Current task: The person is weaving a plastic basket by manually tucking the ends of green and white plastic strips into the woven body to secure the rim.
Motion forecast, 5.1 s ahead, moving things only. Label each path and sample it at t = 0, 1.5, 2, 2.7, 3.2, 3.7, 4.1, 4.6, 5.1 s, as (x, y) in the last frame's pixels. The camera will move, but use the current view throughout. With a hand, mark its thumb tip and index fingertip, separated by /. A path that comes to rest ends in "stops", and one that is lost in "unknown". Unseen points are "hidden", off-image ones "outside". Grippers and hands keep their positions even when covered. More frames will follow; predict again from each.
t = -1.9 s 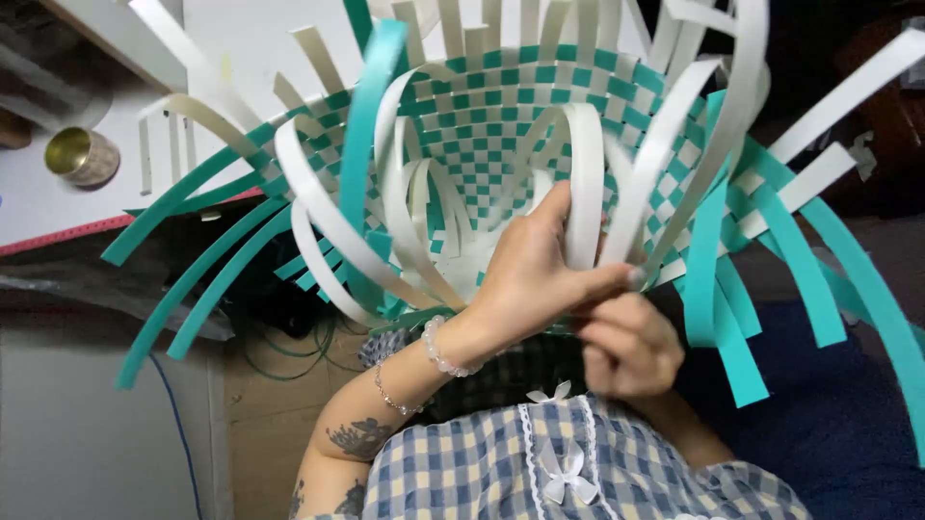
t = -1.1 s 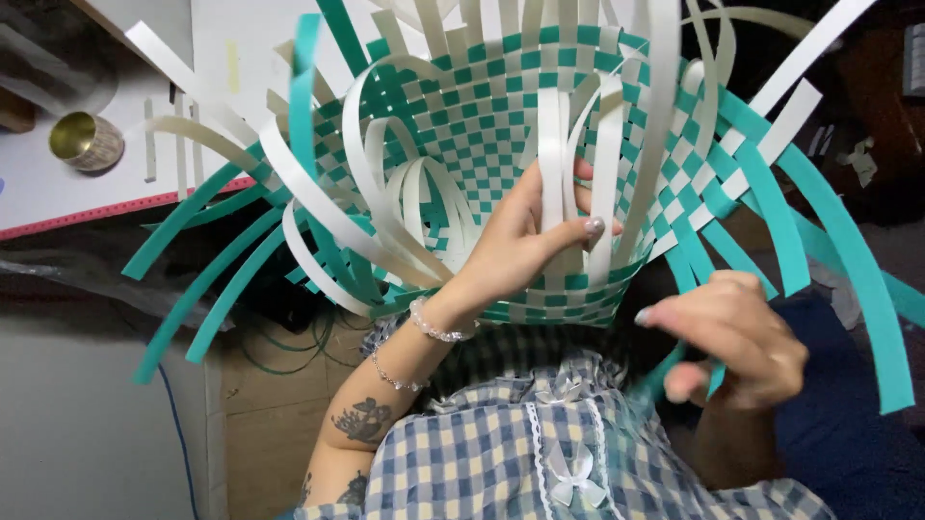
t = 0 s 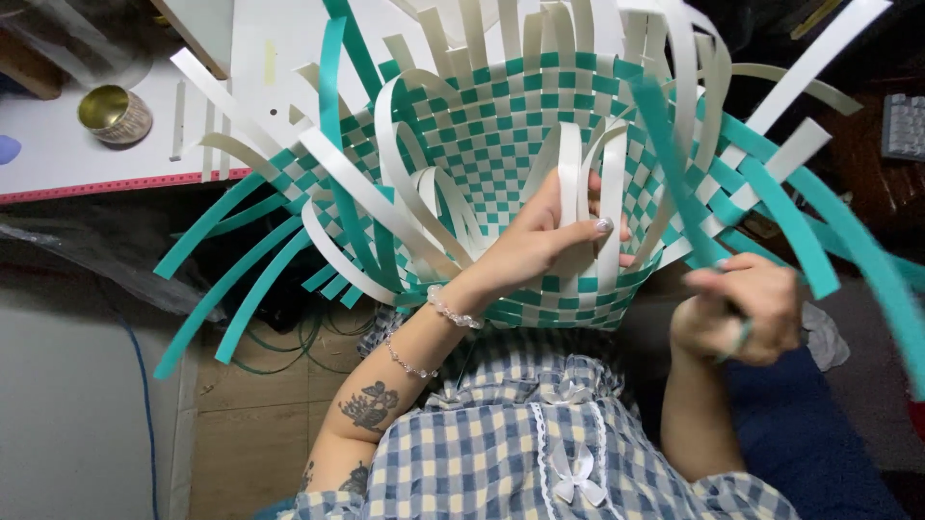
left hand: (604, 225)/(600, 193) (533, 223)/(565, 219) (544, 225)/(574, 210) (544, 223)/(542, 202) (536, 222)/(533, 196) (546, 231)/(546, 211) (555, 228)/(540, 199) (527, 213)/(538, 199) (560, 237)/(552, 225)
right hand: (699, 290)/(711, 281) (638, 241)/(644, 235) (645, 240)/(643, 242) (657, 311)/(742, 300) (574, 260)/(592, 226) (591, 233)/(627, 202) (583, 238)/(630, 203) (589, 222)/(607, 204) (583, 227)/(592, 220)

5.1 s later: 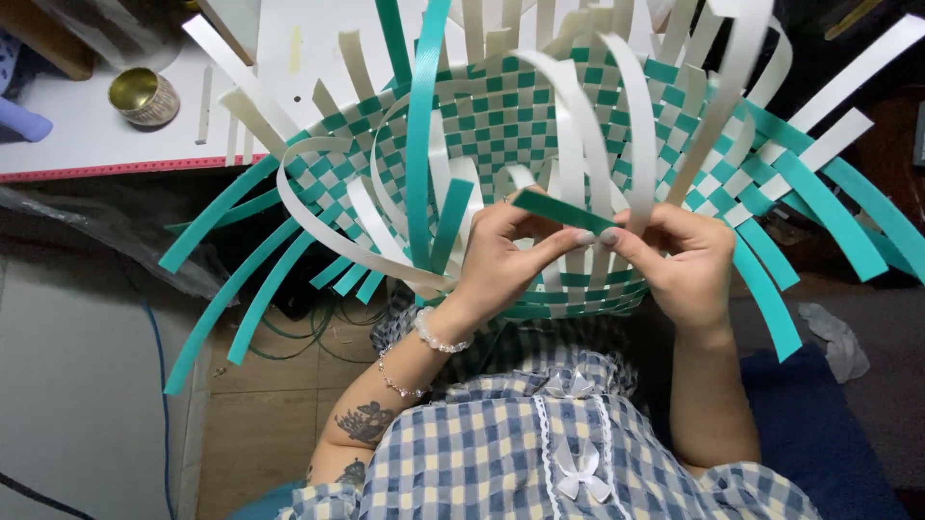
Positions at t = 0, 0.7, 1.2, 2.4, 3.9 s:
left hand: (584, 235)/(576, 223) (566, 240)/(564, 225) (555, 229)/(527, 199) (526, 422)/(528, 249) (528, 274)/(516, 217)
right hand: (607, 227)/(617, 220) (602, 231)/(615, 228) (685, 350)/(712, 363) (638, 262)/(685, 238) (550, 282)/(577, 256)

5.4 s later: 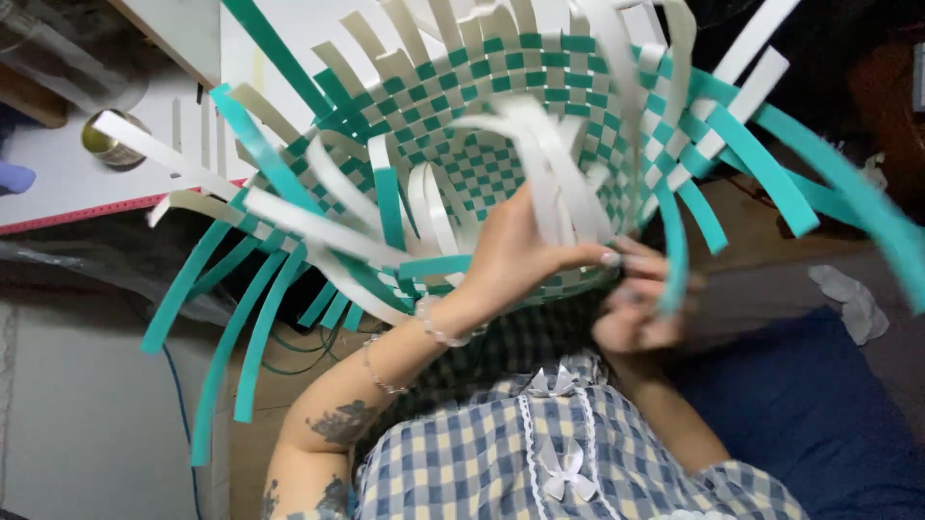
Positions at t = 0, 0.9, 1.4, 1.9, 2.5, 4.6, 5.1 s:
green and white woven plastic basket: (484, 166) (498, 164) (508, 167) (550, 167) (533, 171) (534, 126) (547, 134)
left hand: (619, 261)/(568, 204) (593, 180)/(600, 141) (593, 186)/(585, 148) (620, 185)/(602, 162) (625, 292)/(598, 230) (665, 161)/(663, 169) unknown
right hand: (645, 309)/(638, 295) (704, 222)/(691, 242) (727, 236)/(715, 248) (751, 231)/(777, 250) (711, 261)/(733, 275) unknown

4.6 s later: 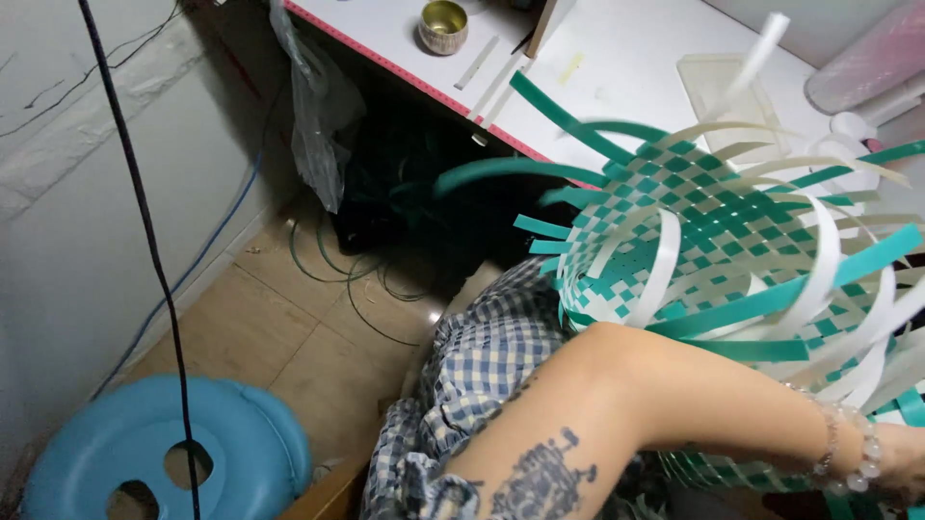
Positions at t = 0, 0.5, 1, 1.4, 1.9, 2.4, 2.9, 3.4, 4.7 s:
green and white woven plastic basket: (737, 282) (726, 292) (718, 300) (791, 309) (763, 291) (734, 296) (765, 290) (777, 289) (770, 290)

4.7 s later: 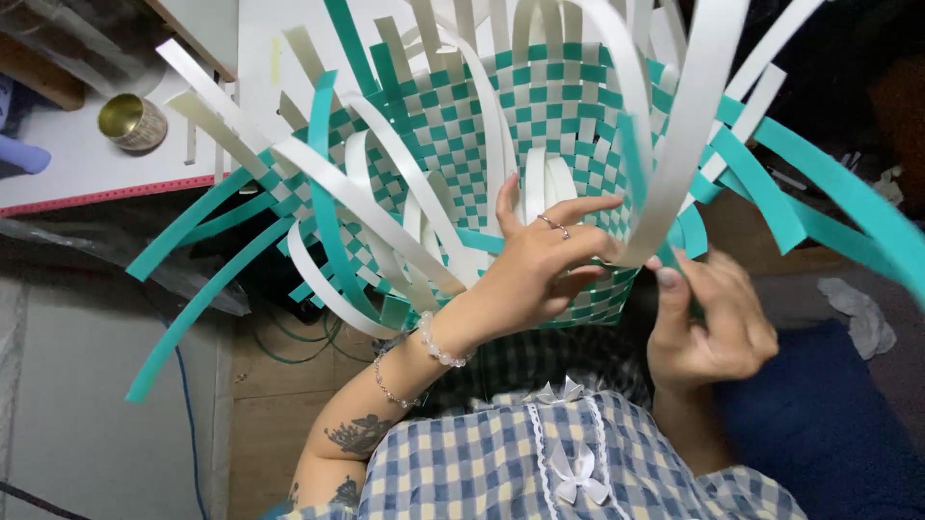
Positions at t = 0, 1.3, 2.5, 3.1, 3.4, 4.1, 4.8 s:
left hand: (602, 268)/(605, 266) (582, 306)/(565, 260) (590, 249)/(595, 229) (600, 262)/(589, 239) (589, 289)/(596, 282) (568, 237)/(546, 196) (555, 246)/(523, 171)
right hand: (674, 272)/(665, 266) (594, 248)/(598, 231) (621, 235)/(623, 214) (624, 247)/(624, 237) (650, 235)/(645, 230) (594, 264)/(615, 278) (589, 245)/(608, 260)

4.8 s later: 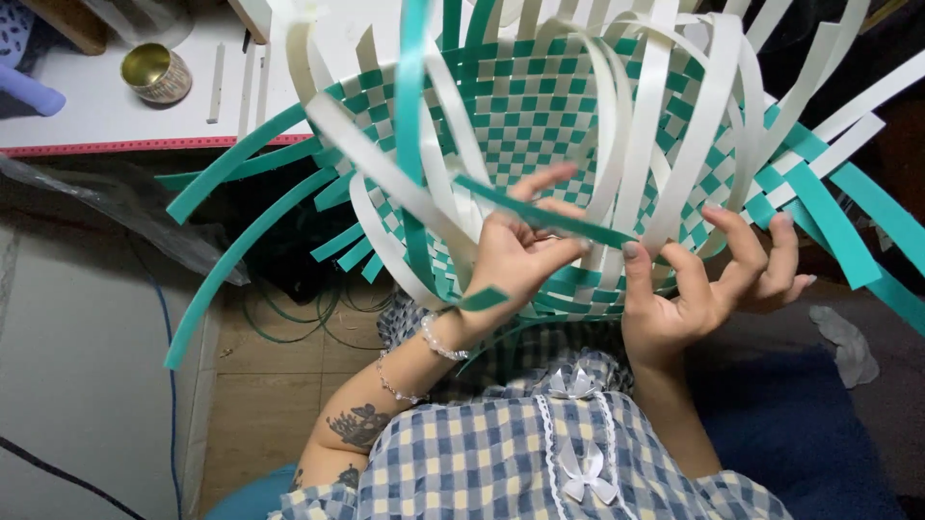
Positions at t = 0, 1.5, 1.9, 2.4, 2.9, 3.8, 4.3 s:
green and white woven plastic basket: (546, 170) (540, 173) (532, 172) (537, 177) (520, 167) (557, 166) (562, 166)
left hand: (594, 243)/(568, 165) (595, 236)/(578, 198) (546, 208)/(532, 181) (587, 239)/(548, 230) (588, 231)/(587, 184) (567, 282)/(585, 259) (580, 268)/(583, 251)
right hand: (631, 244)/(643, 262) (583, 254)/(638, 277) (606, 266)/(639, 293) (592, 259)/(637, 267) (628, 258)/(649, 242) (663, 285)/(723, 259) (642, 292)/(694, 227)

